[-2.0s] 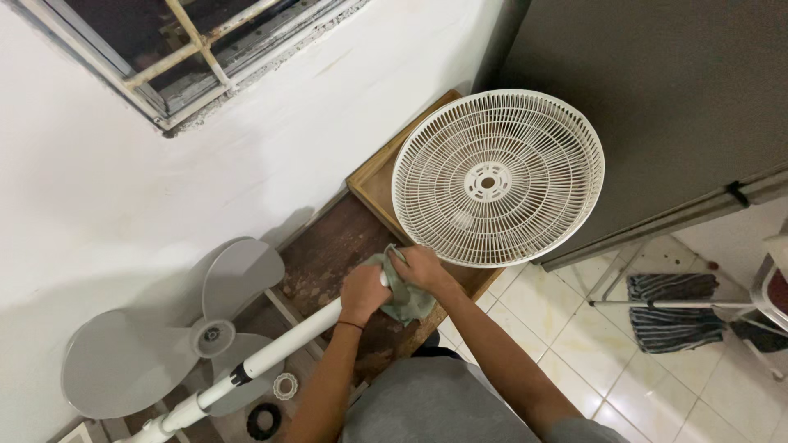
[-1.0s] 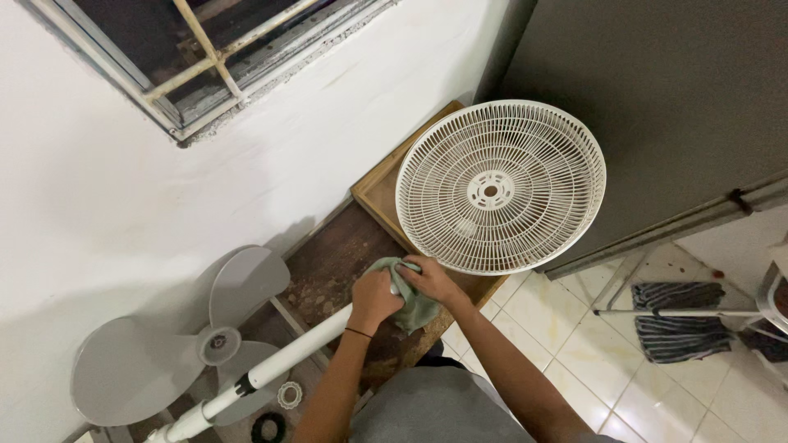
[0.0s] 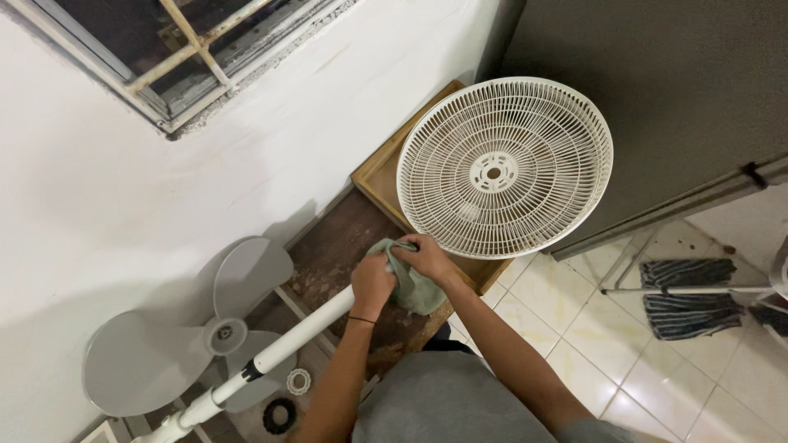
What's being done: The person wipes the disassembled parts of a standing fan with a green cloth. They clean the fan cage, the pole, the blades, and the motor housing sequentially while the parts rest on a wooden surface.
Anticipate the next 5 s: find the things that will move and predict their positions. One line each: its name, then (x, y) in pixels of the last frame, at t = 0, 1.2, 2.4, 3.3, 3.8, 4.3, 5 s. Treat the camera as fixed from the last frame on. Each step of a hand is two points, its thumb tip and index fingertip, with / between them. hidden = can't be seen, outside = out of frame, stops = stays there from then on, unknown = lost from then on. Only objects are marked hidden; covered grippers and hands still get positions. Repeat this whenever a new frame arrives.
white fan pole with motor housing: (251, 370) (242, 363) (242, 360) (242, 357) (238, 362) (245, 360) (245, 372)
green cloth: (410, 281) (397, 270) (398, 269) (396, 270) (395, 264) (398, 265) (401, 270)
left hand: (392, 271)/(388, 270) (383, 258)/(380, 239) (386, 262)/(384, 251) (379, 258)/(378, 253) (383, 248)/(376, 236) (383, 257)/(378, 257) (389, 269)/(383, 267)
right hand: (394, 251)/(395, 254) (392, 257)/(390, 235) (383, 235)/(385, 232) (375, 226)/(386, 234) (395, 251)/(394, 228) (382, 237)/(380, 237) (389, 243)/(398, 240)

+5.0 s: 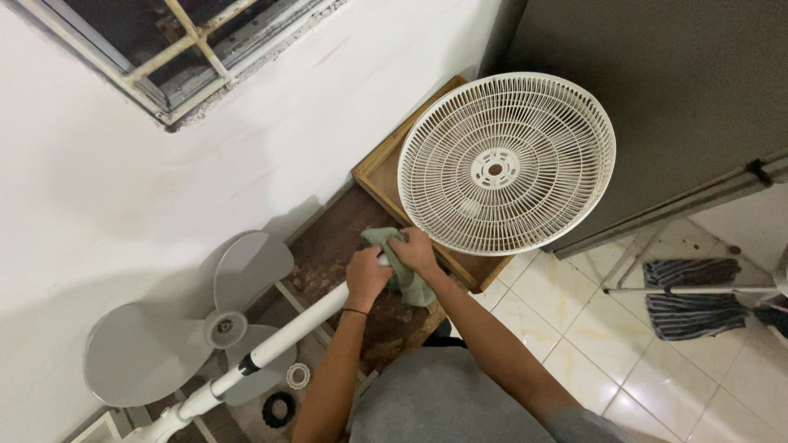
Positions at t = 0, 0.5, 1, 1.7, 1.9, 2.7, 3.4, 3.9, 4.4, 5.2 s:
green cloth: (404, 267) (402, 269) (413, 290) (409, 283) (414, 284) (410, 286) (405, 281) (395, 278) (395, 265) (395, 263)
left hand: (391, 266)/(386, 263) (396, 271)/(390, 262) (396, 282)/(392, 275) (397, 280)/(389, 269) (394, 271)/(387, 259) (394, 274)/(388, 263) (382, 272)/(381, 260) (371, 252)/(372, 238) (374, 259)/(375, 241) (380, 258)/(375, 247)
right hand: (392, 239)/(401, 237) (393, 262)/(396, 249) (395, 255)/(405, 262) (389, 250)/(396, 250) (389, 236)/(395, 237) (389, 248)/(390, 239) (383, 248)/(380, 245) (387, 252)/(387, 226) (381, 239)/(381, 214) (381, 233)/(382, 218)

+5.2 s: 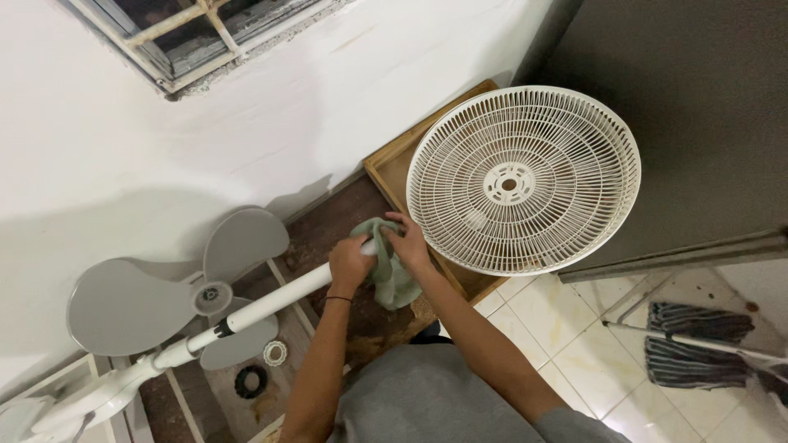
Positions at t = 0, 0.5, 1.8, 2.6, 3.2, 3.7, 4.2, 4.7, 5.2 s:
white fan pole with motor housing: (223, 329) (224, 315) (240, 308) (276, 302) (269, 300) (266, 301) (264, 300) (267, 299) (261, 303)
green cloth: (389, 262) (389, 255) (347, 253) (349, 257) (357, 242) (317, 276) (352, 242) (324, 263) (358, 244)
left hand: (375, 255)/(372, 242) (379, 261)/(365, 240) (296, 297)/(289, 269) (271, 317)/(261, 312) (264, 317)/(258, 313) (261, 313)/(255, 313) (257, 310)/(254, 311) (258, 315)/(255, 313) (225, 341)/(198, 315)
right hand: (381, 230)/(385, 215) (392, 222)/(395, 211) (338, 277)/(325, 260) (333, 288)/(322, 268) (341, 271)/(328, 250) (300, 302)/(281, 286) (338, 268)/(318, 250) (306, 298)/(300, 269) (348, 263)/(334, 254)

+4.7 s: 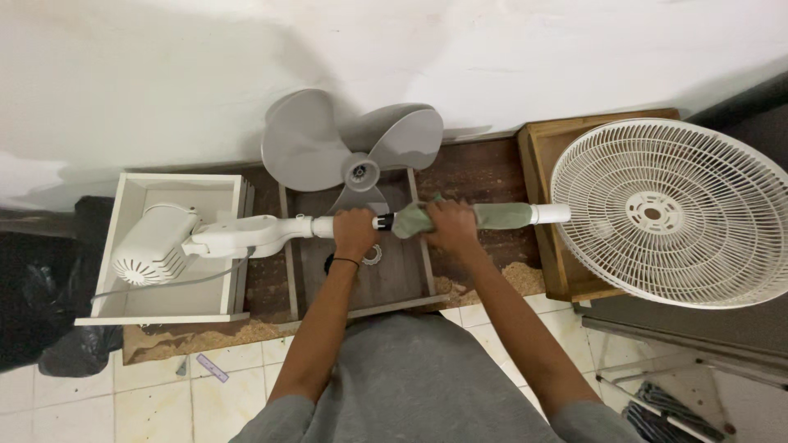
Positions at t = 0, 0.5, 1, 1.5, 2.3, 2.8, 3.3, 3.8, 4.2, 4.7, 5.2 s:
white fan pole with motor housing: (385, 221) (387, 223) (406, 221) (406, 224) (405, 219) (408, 216) (408, 216) (410, 213) (409, 213) (404, 214) (403, 210)
green cloth: (458, 218) (499, 218) (519, 198) (432, 224) (441, 215) (441, 213) (445, 211) (442, 211) (443, 212) (446, 210) (436, 208)
left hand: (371, 231)/(368, 228) (343, 239)/(332, 203) (336, 245)/(331, 231) (335, 238)/(330, 227) (377, 237)/(378, 207) (380, 239)/(373, 222) (381, 237)/(374, 221) (384, 238)/(372, 217) (383, 236)/(377, 215) (379, 231)/(372, 220) (373, 229)/(372, 212)
right hand: (424, 240)/(432, 211) (477, 230)/(471, 215) (491, 210)/(485, 196) (395, 251)/(385, 214) (402, 236)/(391, 216) (404, 232)/(396, 215) (415, 233)/(407, 206) (400, 228)/(398, 213) (405, 229)/(405, 211) (416, 230)/(417, 201) (408, 224)/(400, 210)

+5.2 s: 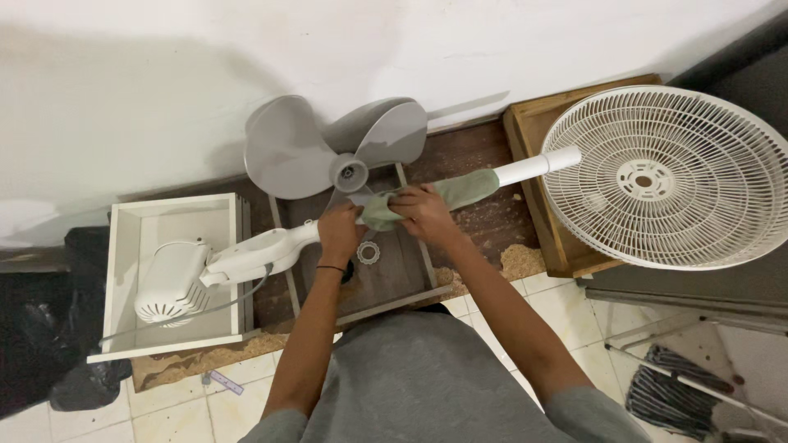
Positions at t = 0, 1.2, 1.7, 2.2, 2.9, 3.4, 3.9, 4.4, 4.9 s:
white fan pole with motor housing: (394, 206) (404, 211) (406, 211) (403, 216) (415, 216) (412, 223) (405, 205) (400, 199) (401, 200)
green cloth: (427, 199) (387, 251) (394, 214) (399, 223) (401, 217) (397, 221) (389, 222) (369, 214) (370, 217)
left hand: (366, 228)/(363, 211) (372, 228)/(368, 220) (367, 229)/(371, 217) (372, 237)/(367, 228) (377, 233)/(374, 224) (321, 268)/(319, 255) (315, 250)/(313, 240) (314, 256)/(305, 239) (317, 255)/(307, 238)
right hand: (401, 219)/(391, 206) (401, 246)/(396, 226) (387, 220)/(386, 208) (399, 237)/(394, 223) (402, 223)/(404, 213) (401, 230)/(405, 216) (393, 221)/(396, 209) (362, 214)/(364, 208) (362, 216)/(365, 208)

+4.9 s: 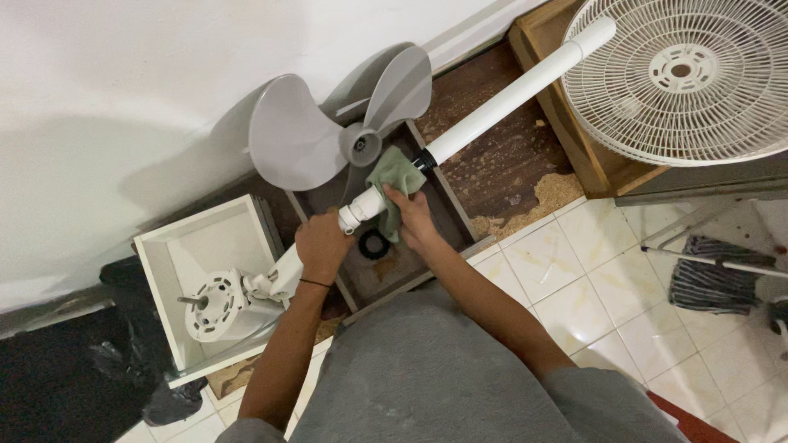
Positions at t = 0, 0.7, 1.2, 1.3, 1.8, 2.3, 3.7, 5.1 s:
white fan pole with motor housing: (424, 161) (425, 161) (426, 161) (425, 160) (426, 160) (425, 157) (434, 168) (488, 153)
green cloth: (395, 186) (395, 189) (425, 192) (412, 185) (395, 190) (407, 190) (396, 188) (420, 215)
right hand: (388, 186)/(388, 178) (392, 189)/(391, 182) (457, 169)/(438, 163) (445, 167)/(426, 164) (389, 188)/(390, 183) (404, 179)/(406, 172) (388, 188)/(391, 175) (533, 116)/(543, 111)

